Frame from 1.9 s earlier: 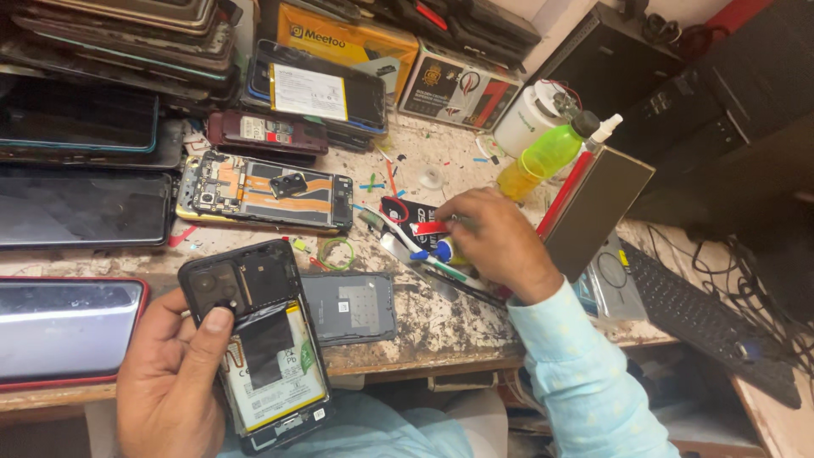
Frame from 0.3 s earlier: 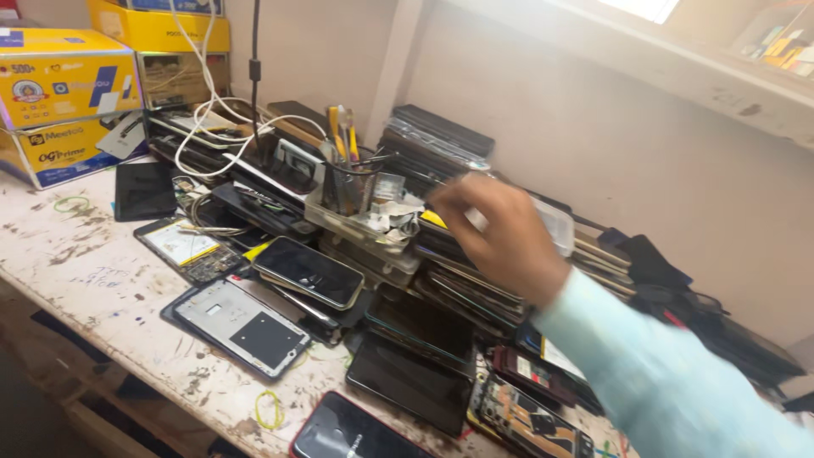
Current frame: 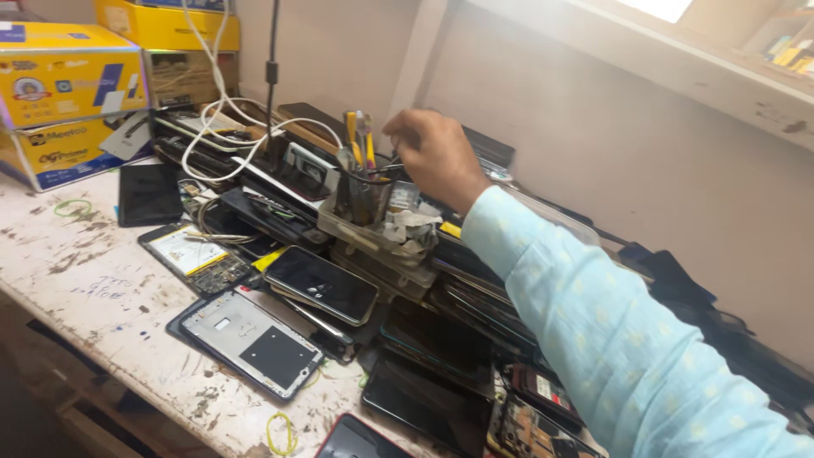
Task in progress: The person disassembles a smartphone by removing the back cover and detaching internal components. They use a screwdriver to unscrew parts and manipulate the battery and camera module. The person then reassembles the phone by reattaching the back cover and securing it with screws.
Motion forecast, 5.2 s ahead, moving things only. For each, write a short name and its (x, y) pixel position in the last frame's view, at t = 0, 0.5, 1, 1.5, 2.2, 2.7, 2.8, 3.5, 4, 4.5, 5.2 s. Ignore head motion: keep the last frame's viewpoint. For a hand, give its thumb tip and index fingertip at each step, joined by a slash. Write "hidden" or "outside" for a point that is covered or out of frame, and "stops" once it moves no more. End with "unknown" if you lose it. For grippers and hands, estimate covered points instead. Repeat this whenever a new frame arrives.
right hand: (393, 136)/(387, 129) (347, 155)/(364, 158) (726, 261)/(707, 267) outside outside outside outside outside outside outside outside

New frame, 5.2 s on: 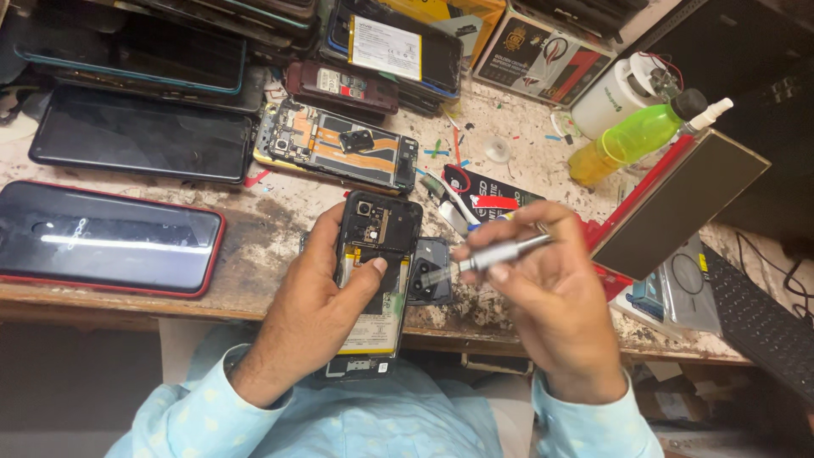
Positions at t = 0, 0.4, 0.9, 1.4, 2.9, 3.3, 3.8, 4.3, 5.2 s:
opened black smartphone with exposed battery: (371, 285) (372, 287) (373, 283) (369, 286) (367, 287) (356, 284) (354, 287) (357, 288) (355, 274)
silver precision screwdriver: (493, 257) (440, 232) (433, 223) (423, 217) (419, 214) (555, 148) (522, 142) (510, 135) (454, 230)
left hand: (376, 263)/(364, 203) (379, 268)/(364, 205) (380, 271)/(362, 209) (379, 265)/(362, 197) (373, 265)/(357, 204) (360, 254)/(345, 201) (359, 256)/(334, 187) (359, 260)/(325, 184) (370, 245)/(378, 226)
right hand: (499, 264)/(522, 220) (427, 241)/(454, 225) (418, 230)/(437, 208) (423, 234)/(451, 213) (404, 228)/(425, 206) (543, 144)/(556, 132) (513, 143)/(526, 131) (502, 136)/(511, 125) (458, 228)/(470, 206)

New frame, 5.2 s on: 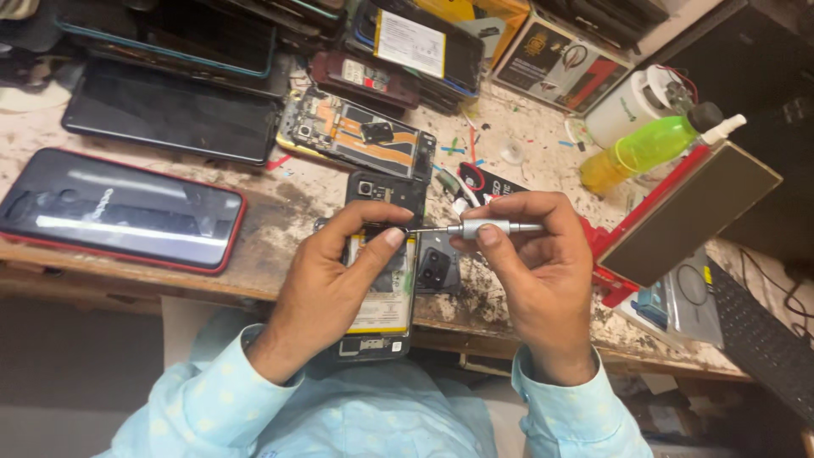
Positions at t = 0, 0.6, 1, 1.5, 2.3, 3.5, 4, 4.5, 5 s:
opened black smartphone with exposed battery: (379, 266) (379, 270) (379, 271) (377, 269) (338, 214) (344, 211) (344, 218) stops
silver precision screwdriver: (481, 229) (473, 233) (470, 239) (464, 244) (509, 285) (453, 277) (446, 282) (443, 294) (445, 290)
left hand: (396, 238)/(405, 220) (396, 241)/(403, 232) (393, 240)/(401, 234) (386, 236)/(400, 232) (349, 241)/(326, 149) (353, 240)/(338, 157) (353, 243)/(335, 152) (355, 250)/(338, 158) (352, 250)/(335, 160)
right hand: (484, 227)/(497, 206) (475, 236)/(491, 213) (470, 246)/(486, 224) (460, 258)/(480, 235) (498, 290)/(516, 267) (449, 287)/(454, 270) (449, 295)/(464, 275) (451, 315)/(450, 282) (446, 308)/(451, 282)

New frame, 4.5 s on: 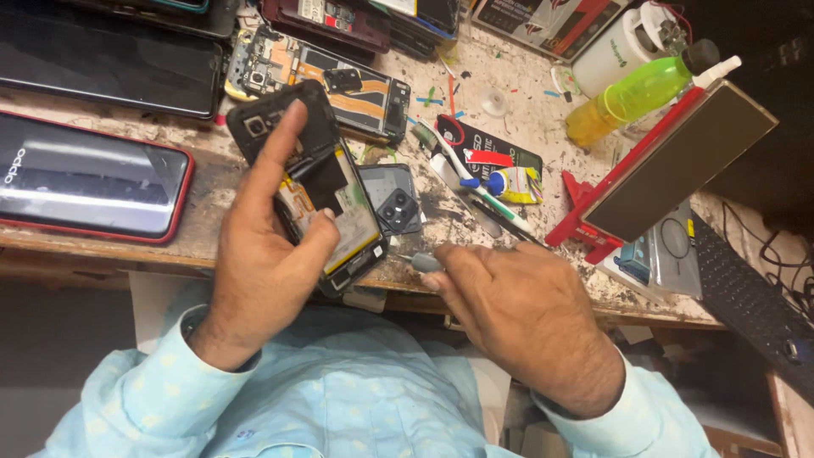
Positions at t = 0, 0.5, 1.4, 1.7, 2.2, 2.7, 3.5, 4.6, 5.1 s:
opened black smartphone with exposed battery: (310, 188) (308, 183) (321, 194) (323, 193) (320, 194) (316, 195) (318, 213) (322, 215) (329, 225)
silver precision screwdriver: (426, 263) (429, 258) (535, 107) (536, 107) (515, 76) (504, 62) (413, 187) (487, 157) (385, 236)
left hand: (325, 217)/(296, 106) (322, 216)/(293, 109) (345, 220)/(312, 113) (346, 216)/(312, 113) (343, 218)/(310, 112) (343, 217)/(312, 117) (333, 196)/(345, 178) (334, 195)/(347, 190) (341, 200)/(345, 194)
right hand: (436, 285)/(434, 250) (431, 277)/(435, 249) (529, 106)/(537, 98) (530, 105)/(537, 100) (510, 75)/(519, 65) (499, 61)/(508, 50) (421, 199)/(422, 171) (452, 152)/(442, 140) (370, 208)/(356, 181)

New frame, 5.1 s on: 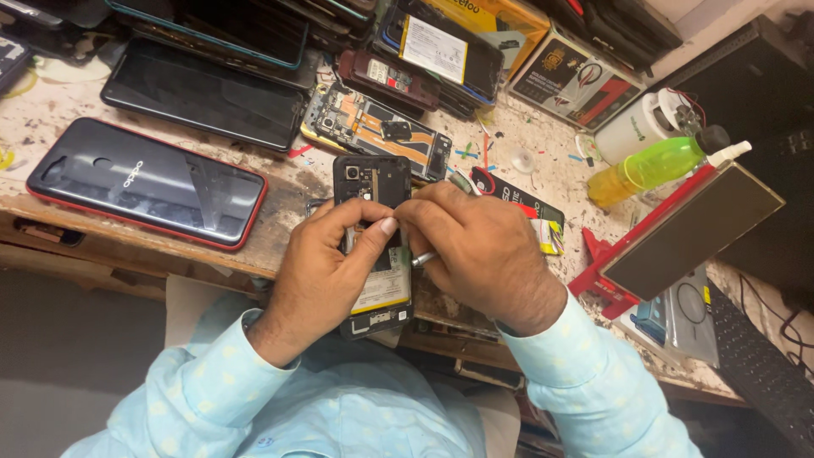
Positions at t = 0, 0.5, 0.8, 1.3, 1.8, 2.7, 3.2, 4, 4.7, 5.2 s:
silver precision screwdriver: (424, 258) (408, 258) (523, 229) (578, 221) (448, 257) (453, 232) (450, 231) (458, 213) (390, 199) (385, 188)
left hand: (387, 226)/(389, 222) (387, 230)/(391, 225) (382, 224)/(388, 221) (379, 222)/(388, 223) (381, 225)/(390, 225) (380, 225)/(390, 224) (380, 223)/(390, 223) (383, 235)/(399, 215) (381, 249)/(400, 226) (380, 245)/(400, 223)
right hand: (412, 234)/(404, 211) (416, 246)/(411, 226) (507, 205)/(516, 206) (563, 200)/(543, 237) (467, 253)/(464, 240) (459, 246)/(476, 237) (455, 245)/(473, 236) (468, 227)/(481, 213) (402, 213)/(405, 200) (389, 209)/(388, 169)

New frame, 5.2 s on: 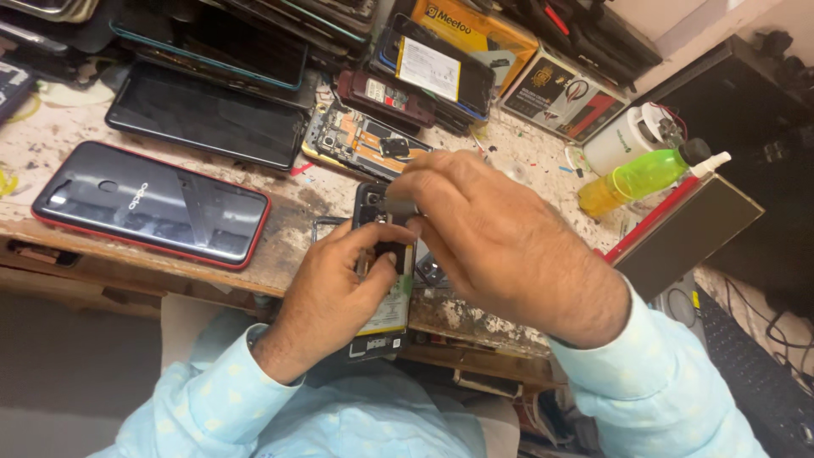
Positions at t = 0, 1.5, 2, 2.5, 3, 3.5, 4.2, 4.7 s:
opened black smartphone with exposed battery: (382, 271) (381, 268) (375, 260) (363, 243) (367, 244) (370, 251) stops
silver precision screwdriver: (401, 204) (405, 195) (508, 181) (529, 132) (536, 133) (467, 230) (451, 238) (463, 236)
left hand: (389, 258)/(407, 237) (386, 256)/(392, 232) (384, 246)/(397, 227) (370, 248)/(373, 190) (375, 243)/(379, 198) (386, 230)/(395, 221) (385, 227)/(392, 225) (379, 222)/(390, 205)
right hand: (404, 223)/(404, 186) (411, 222)/(412, 190) (500, 191)/(503, 172) (521, 132)/(529, 129) (531, 134)/(539, 130) (465, 241)/(472, 219) (453, 252)/(462, 235) (467, 248)/(475, 232)

